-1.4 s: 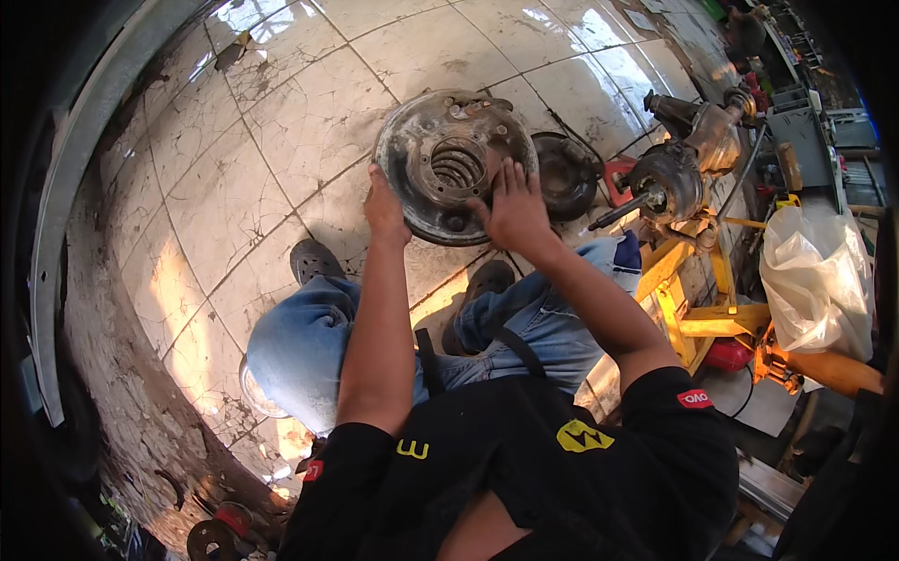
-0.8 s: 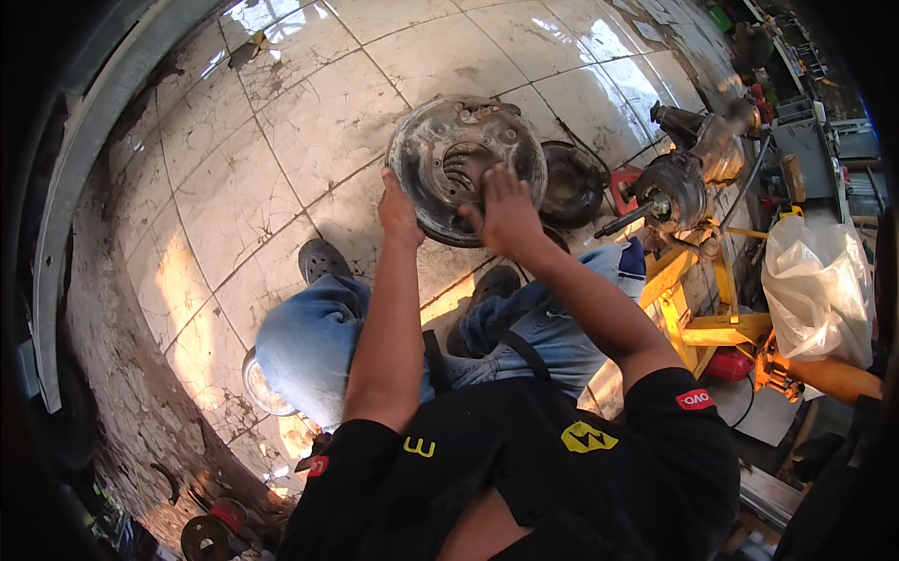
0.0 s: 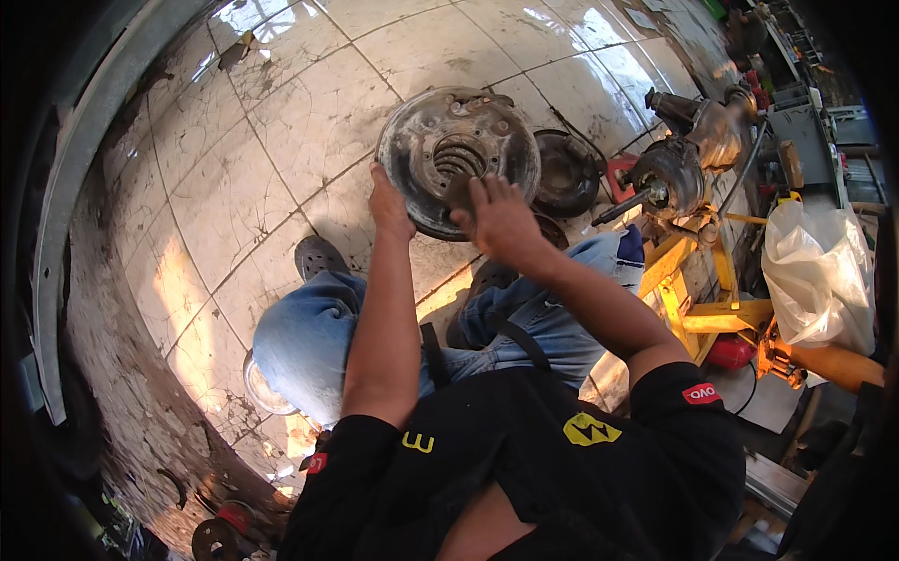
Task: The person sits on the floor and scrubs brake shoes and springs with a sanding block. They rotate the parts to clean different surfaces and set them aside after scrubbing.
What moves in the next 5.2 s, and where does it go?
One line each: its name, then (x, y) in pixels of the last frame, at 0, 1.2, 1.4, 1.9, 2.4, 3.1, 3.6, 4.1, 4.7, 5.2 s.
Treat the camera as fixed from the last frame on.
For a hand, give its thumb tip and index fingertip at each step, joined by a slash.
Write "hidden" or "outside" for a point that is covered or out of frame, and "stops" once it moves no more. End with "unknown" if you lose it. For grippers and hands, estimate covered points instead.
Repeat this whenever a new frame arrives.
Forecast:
round metal brake backing plate: (458, 163) (463, 161) (461, 161) (463, 162) (463, 162) (461, 163) (458, 167) (446, 170) (417, 116) (391, 148)
brown sandpaper piece: (464, 194) (480, 169) (487, 164) (469, 183) (512, 154) (452, 190) (463, 181) (533, 153) (558, 110) (538, 132)
left hand: (373, 163)/(398, 164) (378, 160)/(405, 160) (374, 160)/(404, 159) (376, 158)/(402, 162) (377, 161)/(405, 163) (373, 162)/(403, 163) (372, 164)/(395, 161) (395, 151)/(397, 159) (359, 114)/(355, 113) (345, 137)/(336, 133)
right hand: (459, 210)/(483, 179) (461, 223)/(472, 183) (464, 222)/(476, 181) (463, 231)/(474, 185) (477, 210)/(495, 171) (455, 241)/(455, 201) (458, 214)/(456, 185) (540, 161)/(531, 162) (571, 114)/(558, 112) (554, 133)/(543, 130)

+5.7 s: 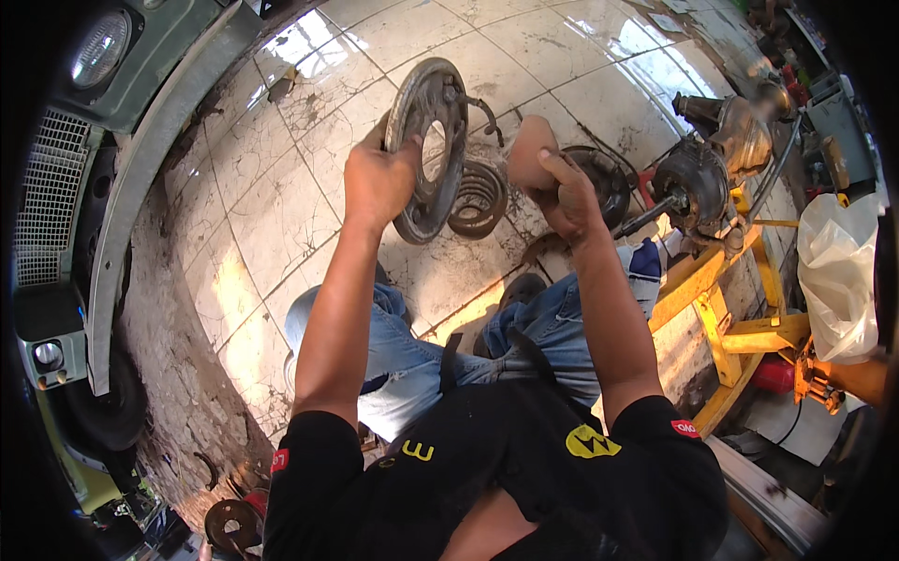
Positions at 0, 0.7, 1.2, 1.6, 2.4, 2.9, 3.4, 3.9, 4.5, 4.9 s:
brown sandpaper piece: (532, 153) (434, 50) (433, 57) (409, 70) (416, 69) (425, 59) (418, 71) (434, 52) (449, 49) (428, 66)
left hand: (412, 138)/(399, 123) (431, 178)/(424, 128) (433, 179)/(430, 133) (423, 181)/(420, 141) (422, 181)/(422, 146) (418, 172)/(417, 136) (425, 175)/(423, 142) (418, 173)/(419, 143) (426, 173)/(423, 139) (430, 182)/(427, 144)
right hand: (544, 152)/(535, 143) (431, 71)/(427, 49) (450, 71)/(426, 61) (432, 91)/(400, 78) (438, 81)/(402, 86) (436, 61)/(404, 75) (450, 58)/(408, 69) (439, 64)/(420, 51) (450, 71)/(429, 50) (445, 65)/(414, 76)

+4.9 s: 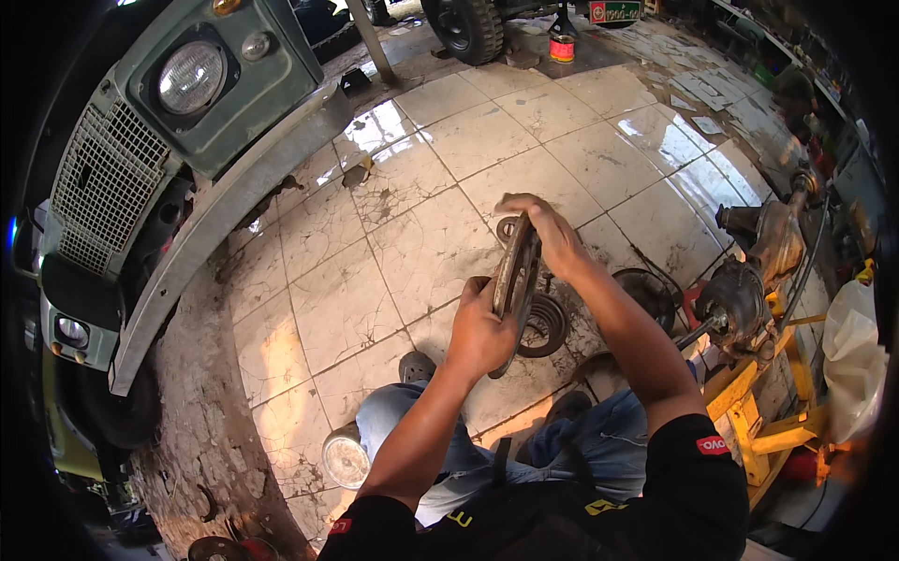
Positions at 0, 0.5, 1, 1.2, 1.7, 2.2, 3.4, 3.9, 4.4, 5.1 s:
round metal brake backing plate: (515, 280) (517, 277) (519, 280) (529, 276) (525, 274) (521, 270) (525, 272) (521, 275) (533, 266) (529, 256)
brown sandpaper piece: (515, 205) (515, 202) (524, 202) (529, 203) (540, 204) (549, 250) (528, 201) (504, 221) (530, 201) (532, 196)
left hand: (509, 315)/(509, 278) (508, 312)/(505, 273) (503, 314)/(507, 280) (510, 308)/(514, 275) (509, 312)/(512, 277) (508, 308)/(509, 275) (510, 307)/(514, 267) (517, 306)/(519, 259) (528, 309)/(526, 261) (521, 307)/(523, 252)
right hand: (532, 208)/(501, 211) (540, 189)/(504, 210) (546, 177)/(508, 201) (553, 181)/(533, 204) (565, 177)/(525, 208) (554, 191)/(521, 234) (541, 196)/(504, 215) (532, 229)/(497, 235) (546, 208)/(513, 215) (547, 219)/(525, 200)

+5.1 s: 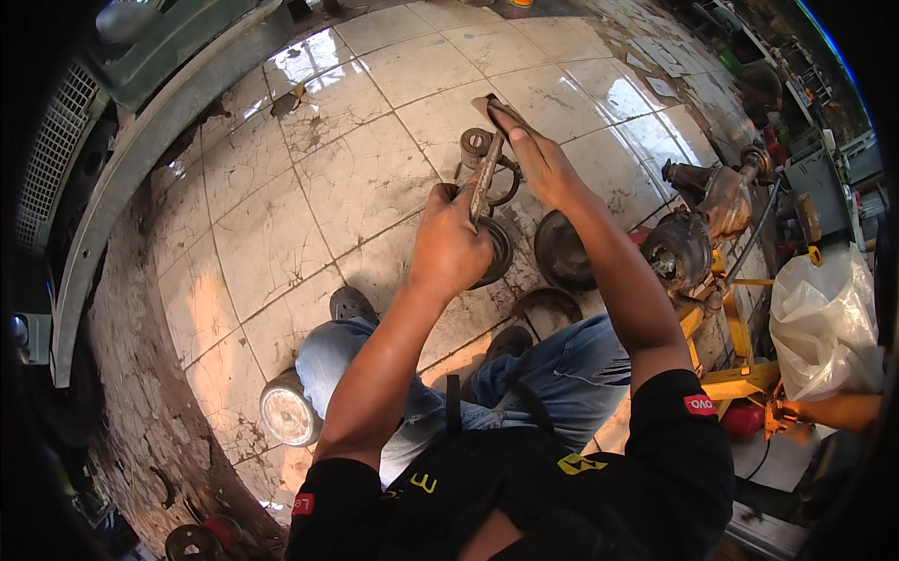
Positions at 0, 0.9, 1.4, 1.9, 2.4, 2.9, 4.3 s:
round metal brake backing plate: (486, 175) (477, 204) (485, 210) (491, 208) (499, 198) (479, 221) (481, 209)
brown sandpaper piece: (496, 112) (483, 145) (497, 146) (500, 145) (527, 128) (478, 174) (492, 160)
left hand: (474, 230)/(479, 172) (476, 238)/(460, 178) (481, 259)/(458, 196) (482, 259)/(460, 192) (488, 252)/(468, 190) (485, 246)/(468, 190) (485, 242)/(472, 189)
right hand: (513, 135)/(486, 117) (488, 149)/(468, 146) (499, 151)/(483, 150) (511, 146)/(491, 141) (511, 137)/(495, 139) (492, 159)/(479, 153) (508, 152)/(489, 145)

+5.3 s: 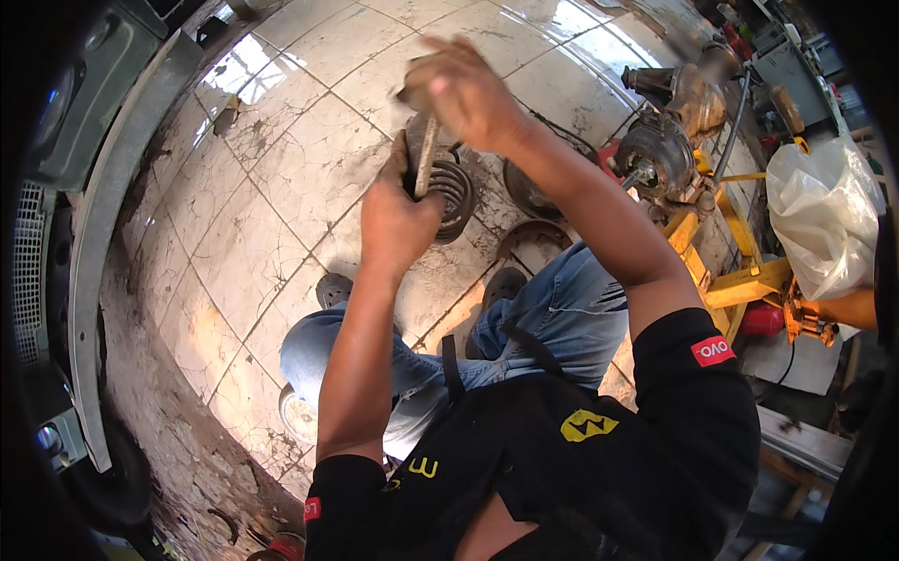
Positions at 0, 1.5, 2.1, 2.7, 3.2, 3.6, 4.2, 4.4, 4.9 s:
round metal brake backing plate: (424, 151) (429, 175) (420, 175) (420, 123) (418, 128) (429, 163) (400, 150) (379, 142) (418, 162)
brown sandpaper piece: (424, 90) (418, 135) (406, 114) (455, 43) (413, 56) (403, 60) (387, 58) (369, 61) (432, 65)
left hand: (429, 193)/(398, 140) (436, 201)/(410, 154) (431, 193)/(405, 152) (416, 181)/(400, 140) (403, 174)/(400, 133) (397, 165)/(400, 142) (375, 160)/(373, 128) (358, 168)/(352, 123) (402, 185)/(408, 138)
right hand: (427, 88)/(405, 85) (431, 112)/(406, 90) (421, 118)/(402, 95) (433, 49)/(426, 47) (417, 90)/(396, 71) (399, 81)/(386, 63) (390, 78)/(373, 56) (375, 83)/(357, 57) (419, 101)/(399, 70)

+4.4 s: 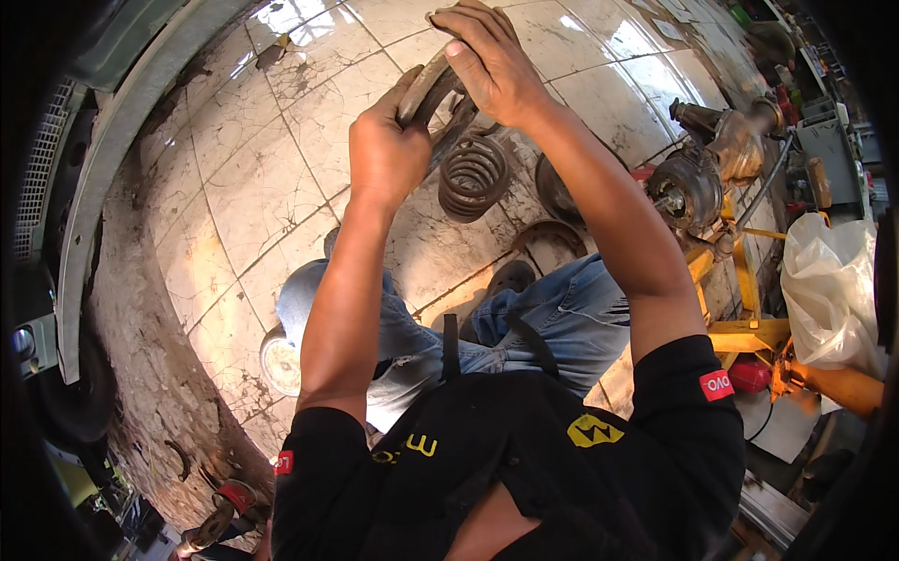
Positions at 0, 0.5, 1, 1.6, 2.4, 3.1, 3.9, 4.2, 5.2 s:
round metal brake backing plate: (440, 101) (477, 129) (489, 167) (475, 129) (489, 135) (486, 145) (482, 138) (487, 135) (514, 125)
brown sandpaper piece: (455, 20) (521, 40) (550, 80) (521, 59) (545, 76) (561, 85) (553, 70) (565, 70) (472, 85)
left hand: (413, 120)/(417, 76) (455, 147)/(473, 104) (464, 158)/(477, 123) (436, 147)/(459, 102) (446, 150)/(474, 109) (441, 157)/(462, 112) (437, 147)/(446, 120) (441, 148)/(449, 121) (437, 154)/(443, 128)
right hand: (455, 42)/(444, 13) (501, 69)/(486, 36) (515, 109)/(505, 82) (488, 107)/(490, 59) (507, 118)/(517, 87) (521, 122)/(533, 91) (526, 114)/(511, 61) (532, 116)/(526, 62) (477, 130)/(451, 95)

